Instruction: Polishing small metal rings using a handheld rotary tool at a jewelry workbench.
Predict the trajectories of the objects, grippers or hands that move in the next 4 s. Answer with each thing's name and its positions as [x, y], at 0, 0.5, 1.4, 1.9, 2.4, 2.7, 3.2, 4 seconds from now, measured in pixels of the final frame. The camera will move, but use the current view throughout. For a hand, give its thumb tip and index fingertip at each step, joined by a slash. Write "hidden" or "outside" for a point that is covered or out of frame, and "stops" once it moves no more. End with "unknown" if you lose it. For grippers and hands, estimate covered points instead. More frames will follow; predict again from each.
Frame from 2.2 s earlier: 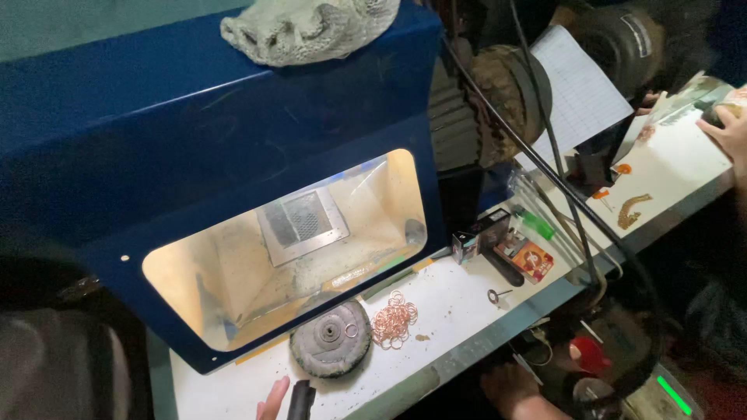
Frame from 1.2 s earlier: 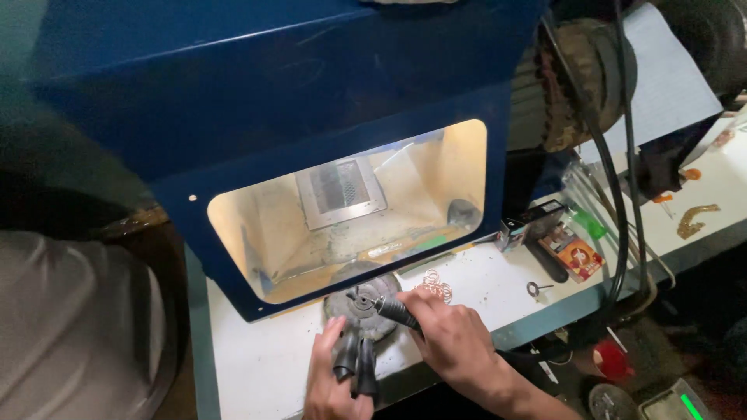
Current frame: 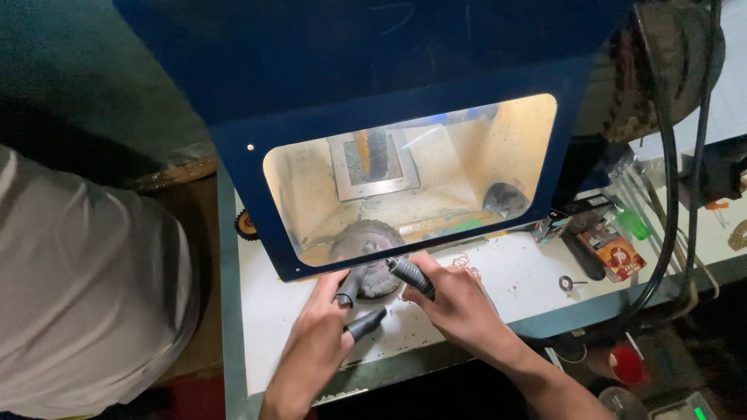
handheld rotary tool: [411, 274] [420, 272] [418, 284] [415, 290] [449, 297] [479, 268] [474, 270] [441, 306]
gray cloth buffing wheel: [369, 258] [395, 253] stops
left hand: [351, 329]/[355, 286] [370, 353]/[351, 284] [397, 355]/[371, 301] [387, 330]/[404, 297] [407, 322]/[403, 278] [391, 300]/[381, 314] [401, 297]/[382, 307] [380, 297]/[403, 287]
right hand: [406, 295]/[407, 274] [409, 289]/[415, 270] [408, 300]/[406, 276] [406, 304]/[414, 271] [436, 304]/[443, 267] [473, 277]/[484, 253] [467, 281]/[478, 254] [436, 319]/[441, 290]

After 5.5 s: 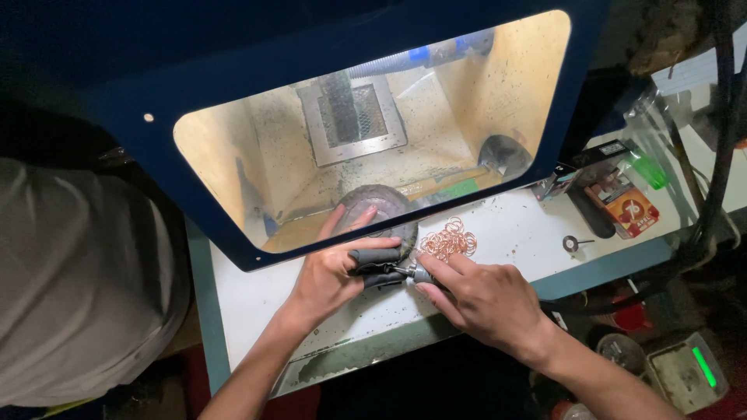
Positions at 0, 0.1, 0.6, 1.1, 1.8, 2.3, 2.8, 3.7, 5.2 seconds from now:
handheld rotary tool: [425, 275] [425, 276] [424, 274] [424, 276] [423, 276] [423, 275] [422, 275] [464, 283] [479, 273]
left hand: [381, 268]/[388, 272] [380, 267]/[388, 272] [370, 265]/[392, 264] [395, 273]/[396, 260] [395, 274]/[397, 260] [397, 275]/[396, 261] [396, 274]/[395, 261] [384, 286]/[384, 266] [302, 312]/[286, 290]
right hand: [422, 288]/[420, 254] [422, 288]/[420, 253] [420, 288]/[420, 253] [423, 288]/[416, 254] [423, 289]/[414, 252] [423, 289]/[414, 252] [424, 290]/[415, 253] [461, 298]/[456, 257] [472, 291]/[474, 247]

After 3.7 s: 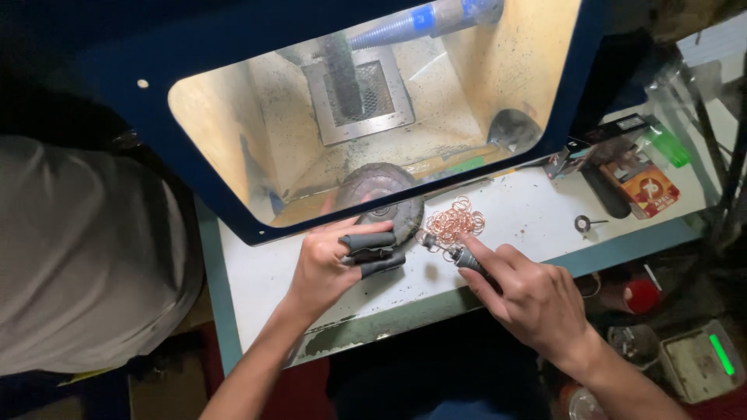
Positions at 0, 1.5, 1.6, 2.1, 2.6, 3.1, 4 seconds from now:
handheld rotary tool: [469, 261] [485, 252] [494, 247] [448, 260] [449, 259] [463, 258] [501, 270]
gray cloth buffing wheel: [381, 204] [381, 204] [381, 204] [381, 204] [381, 204] [382, 204] [365, 260]
left hand: [388, 263]/[388, 243] [308, 288]/[292, 267] [296, 288]/[280, 271] [355, 327]/[332, 302] [340, 307]/[337, 282] [339, 213]/[327, 174] [375, 327]/[369, 308]
right hand: [466, 276]/[462, 235] [477, 270]/[481, 226] [480, 264]/[485, 220] [448, 271]/[437, 227] [453, 274]/[438, 229] [452, 274]/[449, 238] [489, 281]/[479, 247]

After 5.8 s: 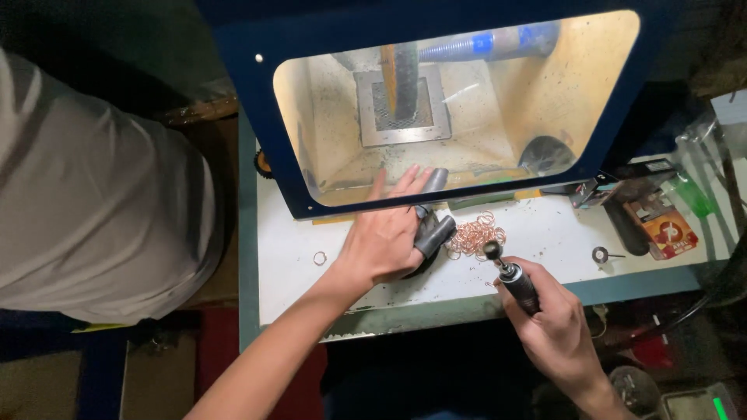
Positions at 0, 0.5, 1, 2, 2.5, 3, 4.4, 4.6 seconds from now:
handheld rotary tool: [518, 287] [520, 280] [448, 255] [411, 229] [421, 240] [504, 238] [504, 243] [479, 281]
gray cloth buffing wheel: [405, 237] [395, 208] [399, 213] stops
left hand: [432, 233]/[424, 192] [405, 164]/[384, 169] [382, 228]/[358, 175] [392, 269]/[392, 255] [399, 264]/[394, 254] [371, 272]/[371, 293] [390, 264]/[387, 270] [397, 261]/[402, 254]
right hand: [500, 292]/[502, 267] [502, 283]/[504, 257] [435, 274]/[432, 251] [400, 248]/[401, 220] [404, 261]/[421, 220] [493, 241]/[509, 225] [495, 253]/[505, 227] [470, 291]/[474, 258]

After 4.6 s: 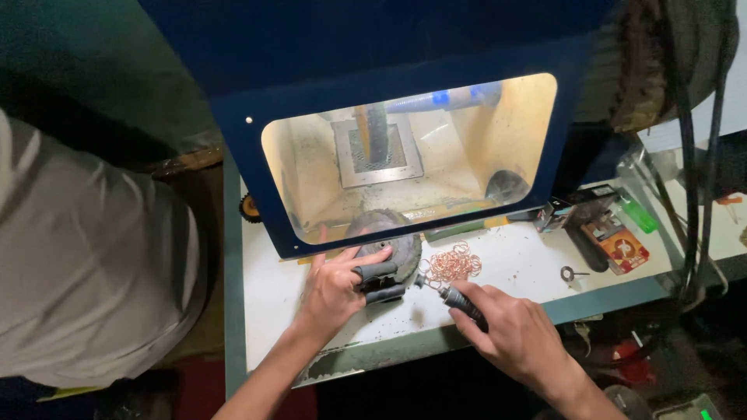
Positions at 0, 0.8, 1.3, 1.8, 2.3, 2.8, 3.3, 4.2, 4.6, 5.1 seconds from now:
handheld rotary tool: [461, 303] [420, 294] stops
right hand: [454, 313]/[454, 282] [416, 305]/[421, 282] [420, 305]/[416, 279] stops

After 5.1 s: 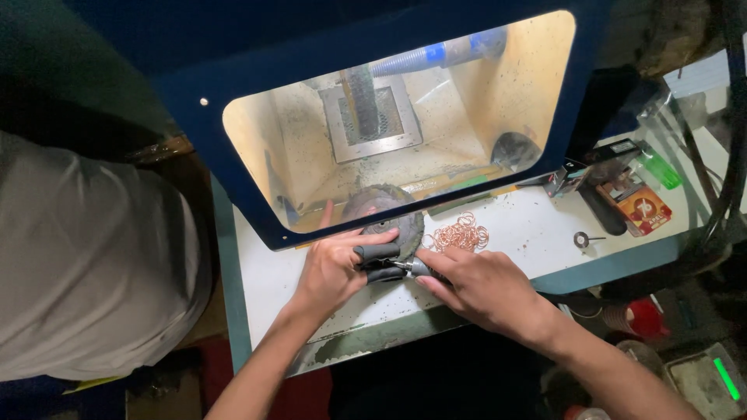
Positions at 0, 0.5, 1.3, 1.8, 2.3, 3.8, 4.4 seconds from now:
handheld rotary tool: [425, 270] [479, 276] [479, 278] [479, 279] [482, 278] [430, 259] [426, 268]
small copper ring: [388, 264] hidden hidden [317, 280] stops
left hand: [395, 270]/[394, 253] [369, 266]/[382, 267] [346, 292]/[341, 272] [302, 313]/[300, 305] [336, 283]/[298, 261] [351, 305]/[361, 309] [402, 296]/[404, 273]
right hand: [425, 279]/[416, 252] [476, 293]/[469, 252] [478, 295]/[470, 257] [479, 293]/[472, 257] [477, 295]/[474, 256] [431, 270]/[425, 241] [417, 278]/[425, 260]

